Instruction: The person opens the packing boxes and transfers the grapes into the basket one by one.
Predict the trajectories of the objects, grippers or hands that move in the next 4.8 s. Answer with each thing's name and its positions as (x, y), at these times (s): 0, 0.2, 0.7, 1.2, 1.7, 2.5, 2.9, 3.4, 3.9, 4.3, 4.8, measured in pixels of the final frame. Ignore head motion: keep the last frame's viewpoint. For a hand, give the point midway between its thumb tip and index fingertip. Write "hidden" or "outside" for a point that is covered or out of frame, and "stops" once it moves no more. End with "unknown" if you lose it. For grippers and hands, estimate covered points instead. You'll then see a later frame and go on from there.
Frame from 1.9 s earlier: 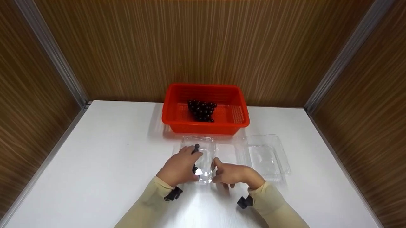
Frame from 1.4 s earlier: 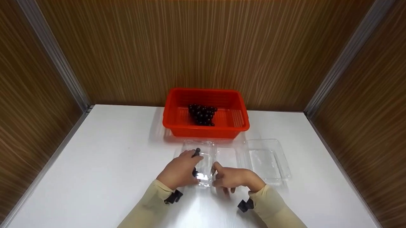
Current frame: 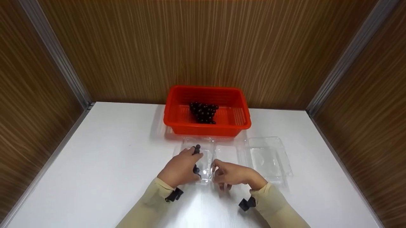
clear plastic clamshell box: (197, 161) (196, 160) (198, 162) (198, 160) (195, 159) (194, 158) (195, 158) (194, 157) (194, 157) (192, 158) (188, 157)
left hand: (204, 164) (204, 163) (207, 165) (210, 165) (207, 162) (213, 162) (213, 159) (208, 150) (201, 145) (196, 144) (176, 144)
right hand: (215, 176) (215, 176) (212, 177) (214, 176) (215, 167) (217, 169) (217, 169) (218, 169) stops

